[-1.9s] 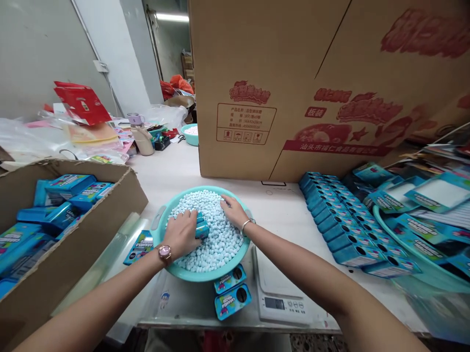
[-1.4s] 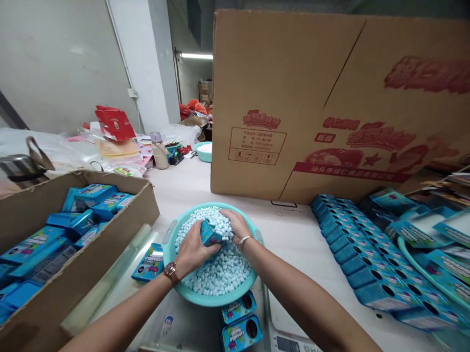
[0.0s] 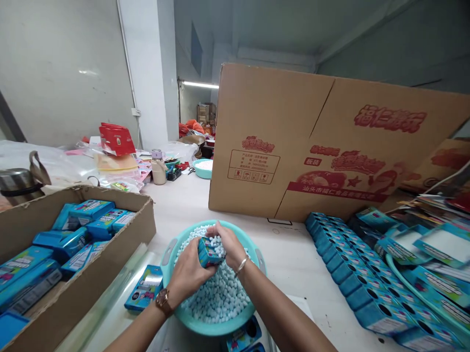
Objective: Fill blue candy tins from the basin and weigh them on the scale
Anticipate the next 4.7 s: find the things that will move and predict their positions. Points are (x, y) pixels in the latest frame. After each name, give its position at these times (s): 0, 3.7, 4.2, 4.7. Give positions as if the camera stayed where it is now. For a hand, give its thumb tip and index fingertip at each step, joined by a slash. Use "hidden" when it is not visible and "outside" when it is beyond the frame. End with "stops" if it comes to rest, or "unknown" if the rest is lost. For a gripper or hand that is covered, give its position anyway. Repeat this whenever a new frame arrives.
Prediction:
blue candy tin: (211, 247) (205, 261) (213, 261) (202, 249)
blue candy tin: (209, 257) (205, 274) (214, 272) (202, 258)
left hand: (212, 263)/(206, 240) (206, 283)/(206, 254) (210, 277)/(209, 258) (209, 263)/(199, 240)

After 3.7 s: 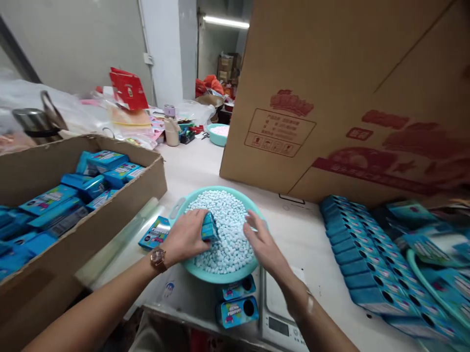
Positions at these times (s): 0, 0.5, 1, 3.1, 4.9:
blue candy tin: (209, 222) (215, 225) (207, 212) hidden (224, 231)
blue candy tin: (208, 233) (217, 232) (207, 219) hidden (219, 247)
left hand: (208, 241)/(211, 216) (213, 236)/(214, 220) (213, 225)/(205, 202) unknown

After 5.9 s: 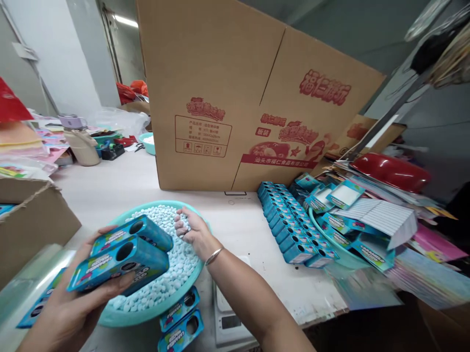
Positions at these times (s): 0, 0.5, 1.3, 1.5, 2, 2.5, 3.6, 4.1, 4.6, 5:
blue candy tin: (136, 237) (244, 249) (245, 269) (245, 269) (245, 269) (250, 268) (243, 270) stops
blue candy tin: (120, 266) (243, 264) (157, 243) (153, 244) stops
handful of pale blue candies: (182, 224) (264, 229) (276, 247) (277, 245) (282, 253) (288, 259) (318, 290) (325, 308) (308, 293) (294, 281)
left hand: (138, 271)/(119, 226) (255, 274)/(249, 249) (175, 239)/(161, 224) (172, 237)/(156, 231) (209, 262)/(204, 226) (256, 273)/(258, 259) (282, 288)/(282, 281) unknown
right hand: (183, 206)/(182, 212) (262, 213)/(265, 220) (275, 232)/(277, 235) (275, 234)/(277, 235) (281, 240)/(283, 241) (287, 243)/(288, 246) (319, 275)/(320, 278) (326, 294)/(328, 296) unknown

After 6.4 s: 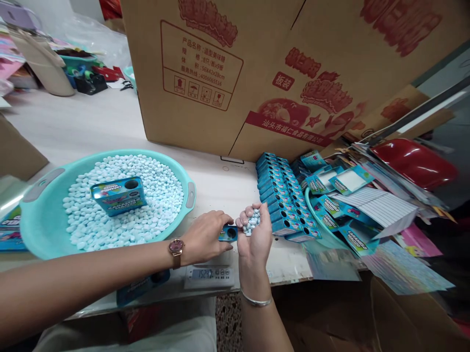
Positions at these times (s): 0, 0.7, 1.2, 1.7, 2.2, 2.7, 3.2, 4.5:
blue candy tin: (226, 234) (223, 234) (223, 234) (224, 233) (261, 235) (254, 231) (229, 232) (228, 232)
handful of pale blue candies: (252, 222) (281, 235) (280, 262) (261, 253) (258, 239) (256, 239) (261, 245) (269, 238)
left hand: (230, 243)/(235, 227) (227, 248)/(228, 210) (221, 242)/(225, 208) (220, 241)/(222, 228) (258, 236)/(255, 230) (246, 233)/(244, 231) (221, 236)/(225, 225) (220, 239)/(227, 218)
right hand: (264, 202)/(256, 208) (286, 219)/(287, 224) (285, 248)/(285, 252) (267, 240)/(269, 244) (268, 224)/(267, 228) (262, 227)/(264, 229) (266, 231)/(267, 235) (276, 222)/(274, 227)

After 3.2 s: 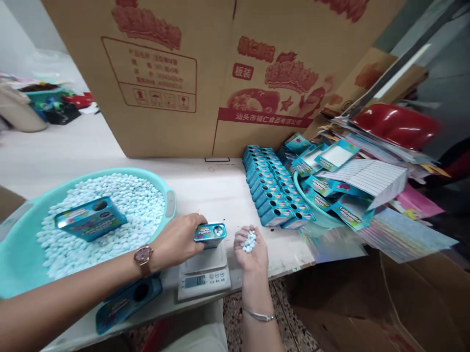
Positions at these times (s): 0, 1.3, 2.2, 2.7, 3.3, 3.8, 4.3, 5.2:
blue candy tin: (210, 235) (199, 236) (207, 234) (203, 236) (203, 236) hidden hidden (209, 236)
handful of pale blue candies: (249, 241) (252, 233) (230, 220) (253, 219) (270, 246) (258, 243) (243, 239) (261, 249)
left hand: (202, 240)/(207, 228) (193, 244)/(199, 222) (211, 241)/(216, 226) (207, 252)/(208, 216) (195, 247)/(198, 210) (235, 243)/(239, 239) (235, 244)/(236, 251) (211, 234)/(221, 224)
right hand: (252, 225)/(253, 229) (258, 214)/(256, 220) (240, 196)/(233, 205) (256, 200)/(256, 208) (273, 228)/(275, 233) unknown

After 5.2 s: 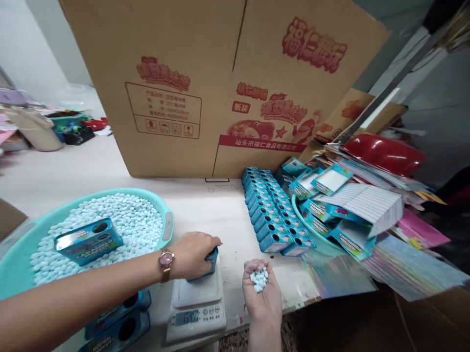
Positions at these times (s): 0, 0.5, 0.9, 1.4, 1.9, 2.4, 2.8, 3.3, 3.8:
blue candy tin: (206, 262) (192, 200) stops
blue candy tin: (89, 242) (89, 242) (89, 242) (79, 242) (198, 260) (195, 262) (195, 262) (200, 260) hidden
handful of pale blue candies: (259, 279) (265, 276) (253, 277) (232, 279) (260, 290) (243, 258) (233, 244) (229, 241) (228, 246)
left hand: (207, 260)/(218, 250) (199, 189)/(194, 189) (188, 175)/(176, 176) (89, 240)/(93, 232) (199, 266)/(200, 260) (162, 272)/(160, 211) (167, 276)/(171, 225) (200, 279)/(208, 241) (217, 249)/(215, 250)

